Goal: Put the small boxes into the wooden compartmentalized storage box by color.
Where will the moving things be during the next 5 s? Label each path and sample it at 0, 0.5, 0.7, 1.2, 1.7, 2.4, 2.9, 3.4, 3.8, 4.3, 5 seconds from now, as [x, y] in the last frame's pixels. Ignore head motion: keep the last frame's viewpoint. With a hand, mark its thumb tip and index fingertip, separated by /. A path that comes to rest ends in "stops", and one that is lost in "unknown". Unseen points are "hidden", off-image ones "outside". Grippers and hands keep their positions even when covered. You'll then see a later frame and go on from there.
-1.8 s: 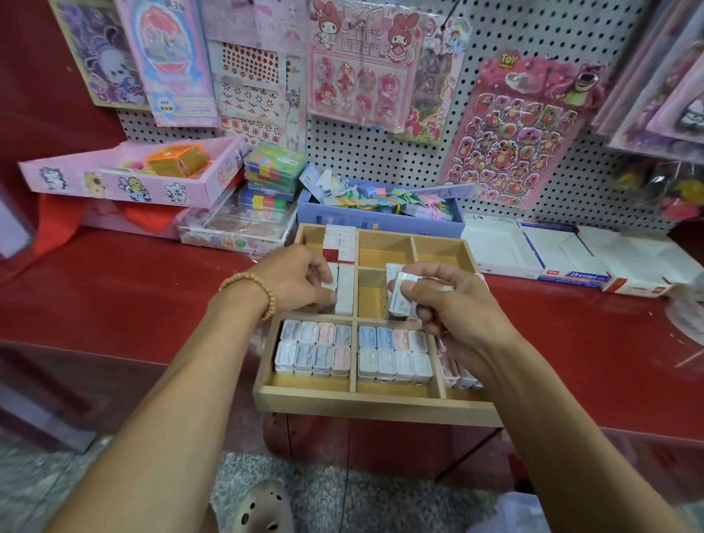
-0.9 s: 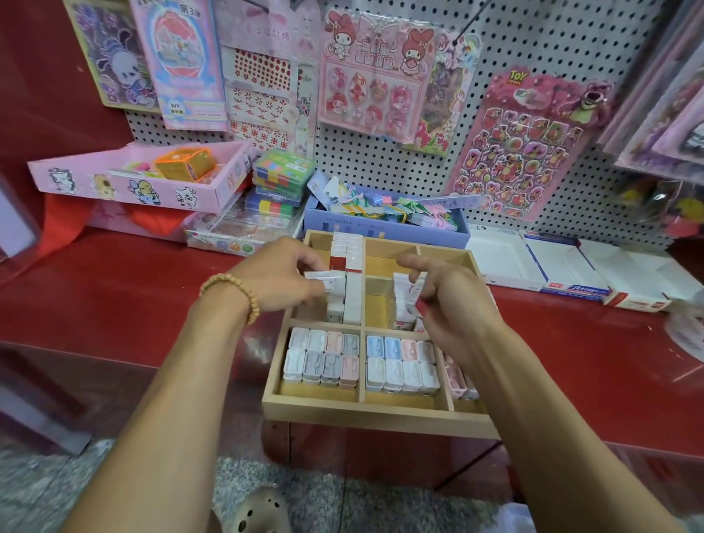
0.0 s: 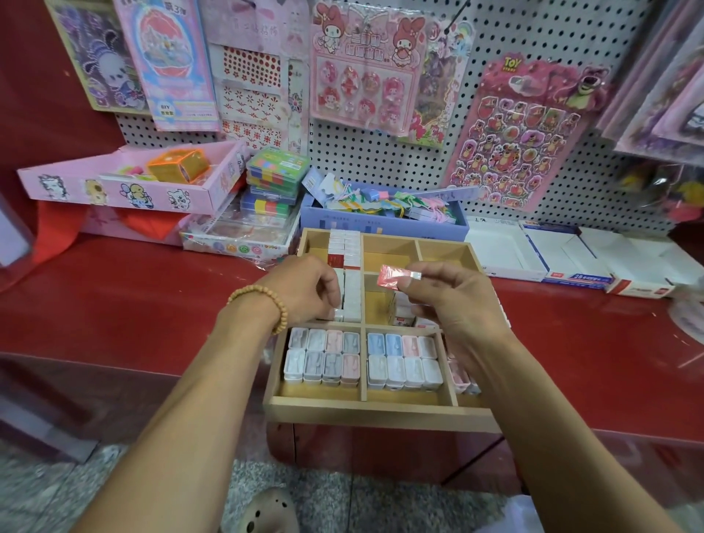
small red and white box: [397, 277] [375, 263] [362, 256] [336, 251] hidden hidden hidden hidden hidden hidden hidden
left hand: [332, 316]/[339, 309] [373, 268]/[372, 249] [359, 255]/[361, 239] [336, 246]/[345, 243] [340, 253]/[341, 248] [459, 285]/[471, 289] outside outside outside outside outside
right hand: [397, 281]/[403, 272] [383, 271]/[384, 260] [400, 272]/[400, 271] [469, 255]/[456, 247] [507, 250]/[493, 254] [620, 282]/[605, 286] outside outside outside outside outside

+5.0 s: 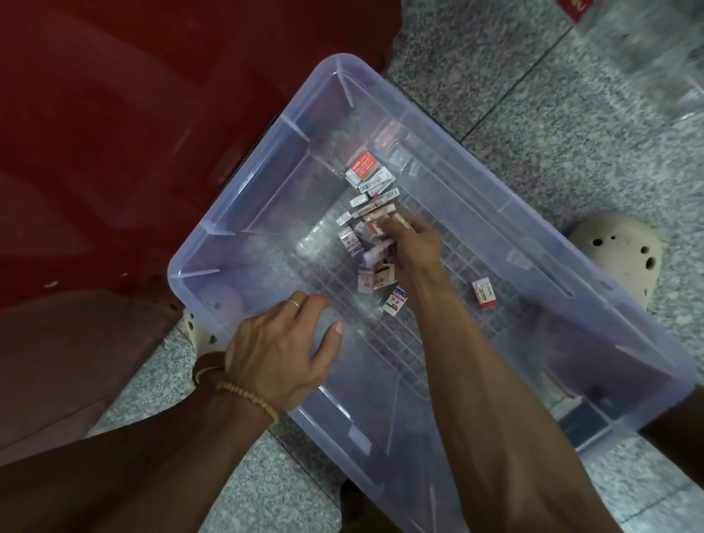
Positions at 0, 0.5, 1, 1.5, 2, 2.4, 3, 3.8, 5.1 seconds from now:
small blue and white box: hidden hidden [403, 257] [388, 272] [366, 295] [180, 366] hidden hidden hidden
small beige box: [399, 223] [414, 247] [424, 273] [416, 266] [406, 281] [278, 326] hidden hidden hidden
small red and cream box: hidden hidden hidden hidden [416, 320] [334, 408] hidden hidden hidden
left hand: [338, 321]/[327, 305] [341, 319]/[329, 303] [334, 314]/[328, 305] [334, 313]/[326, 305] [346, 315]/[333, 283] [263, 367]/[201, 313] unknown
right hand: [376, 226]/[383, 223] [387, 257]/[389, 242] [402, 280]/[423, 240] [405, 269]/[408, 270] [374, 286]/[378, 296] [190, 348]/[236, 348] unknown

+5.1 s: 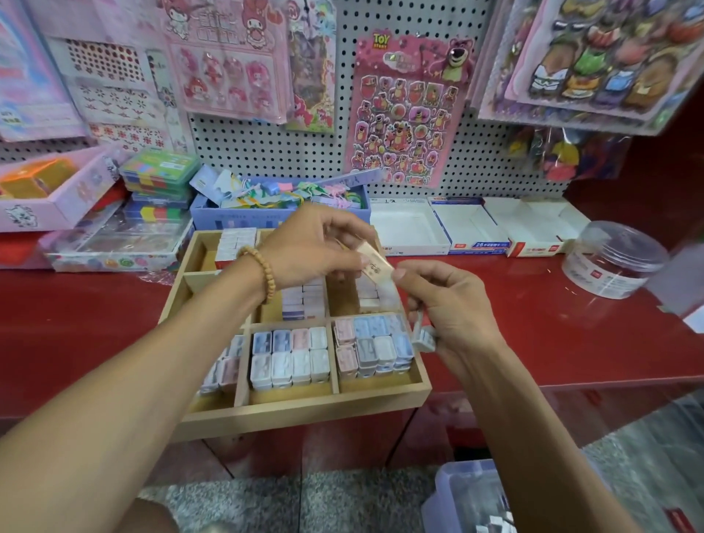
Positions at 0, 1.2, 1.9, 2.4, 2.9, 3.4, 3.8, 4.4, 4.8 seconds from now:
small white box: [425, 339] hidden [201, 242] [215, 254] [226, 263] [197, 251] [209, 286] stops
small red and cream box: [419, 321] [427, 316] [290, 262] [285, 258] [282, 263] [275, 261] [265, 263] [237, 235] [214, 255]
left hand: [360, 267]/[374, 245] [414, 323]/[401, 316] [210, 249]/[209, 238] [229, 250]/[230, 253] [227, 263]/[228, 259] [192, 237]/[199, 236] [209, 273]/[213, 270] [222, 236]/[222, 217] [215, 247]/[223, 242]
right hand: [391, 277]/[392, 274] [446, 265]/[428, 276] [293, 253]/[300, 261] [287, 250]/[293, 257] [283, 258]/[291, 264] [276, 254]/[282, 262] [266, 257]/[275, 262] [252, 246]/[253, 251] [315, 229]/[310, 238]

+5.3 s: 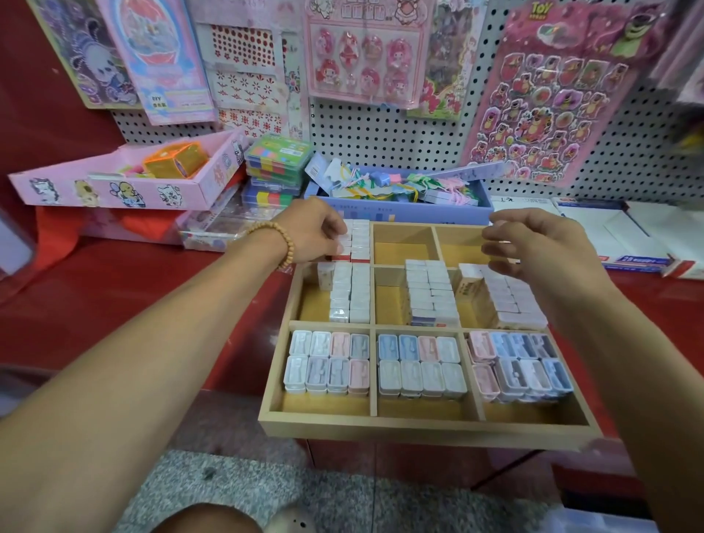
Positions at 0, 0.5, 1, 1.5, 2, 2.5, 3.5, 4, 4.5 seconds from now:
left hand: [342, 247]/[344, 234] [348, 235]/[344, 231] [548, 352]/[564, 356] outside outside outside outside outside outside
right hand: [495, 227]/[486, 220] [520, 228]/[509, 228] outside outside outside outside outside outside outside

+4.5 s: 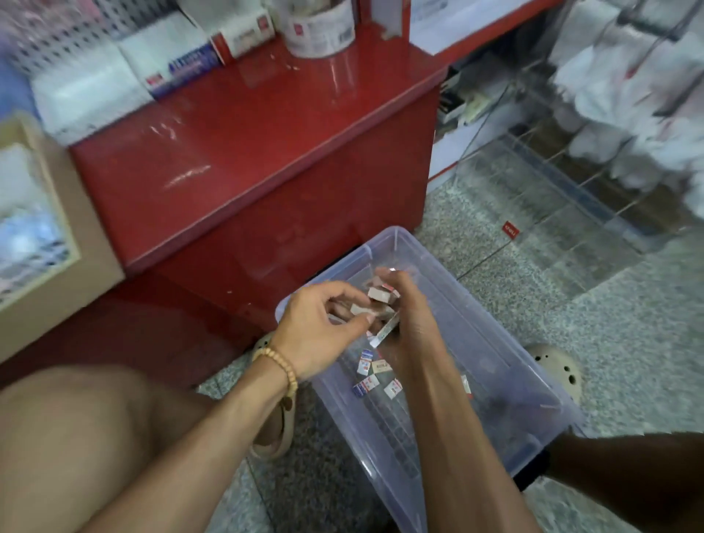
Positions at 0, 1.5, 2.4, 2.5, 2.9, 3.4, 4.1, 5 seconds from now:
small beige box: [363, 312] outside outside outside hidden hidden hidden hidden
small beige box: [384, 285] outside outside outside outside hidden hidden hidden
small beige box: [380, 295] outside outside outside outside outside outside outside
small blue and white box: [385, 330] [55, 254] [74, 227] [60, 224] [79, 216] [81, 216] [60, 201] [68, 192]
left hand: [372, 315]/[371, 302] outside outside outside outside outside outside outside
right hand: [373, 275]/[375, 286] outside outside outside outside outside outside [0, 120]/[5, 124]

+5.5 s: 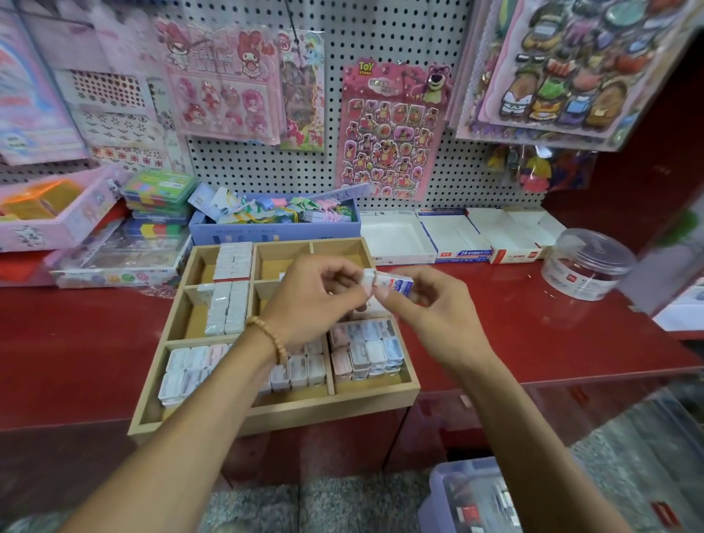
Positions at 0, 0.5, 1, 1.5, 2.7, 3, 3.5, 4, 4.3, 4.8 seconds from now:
small beige box: [338, 290] [335, 298] [331, 306] [331, 306] hidden hidden hidden hidden hidden hidden
small blue and white box: [387, 285] [316, 275] [262, 284] [274, 284] hidden hidden hidden hidden hidden hidden
left hand: [370, 288]/[369, 288] [308, 270]/[306, 254] [269, 280]/[267, 276] [277, 276]/[275, 275] outside outside outside outside/[479, 523] stops
right hand: [378, 288]/[382, 285] [314, 291]/[319, 302] [342, 289]/[340, 297] [355, 279]/[355, 274] [677, 527]/[671, 503] outside outside [514, 488]/[511, 509] [509, 486]/[502, 500] [505, 487]/[513, 488]

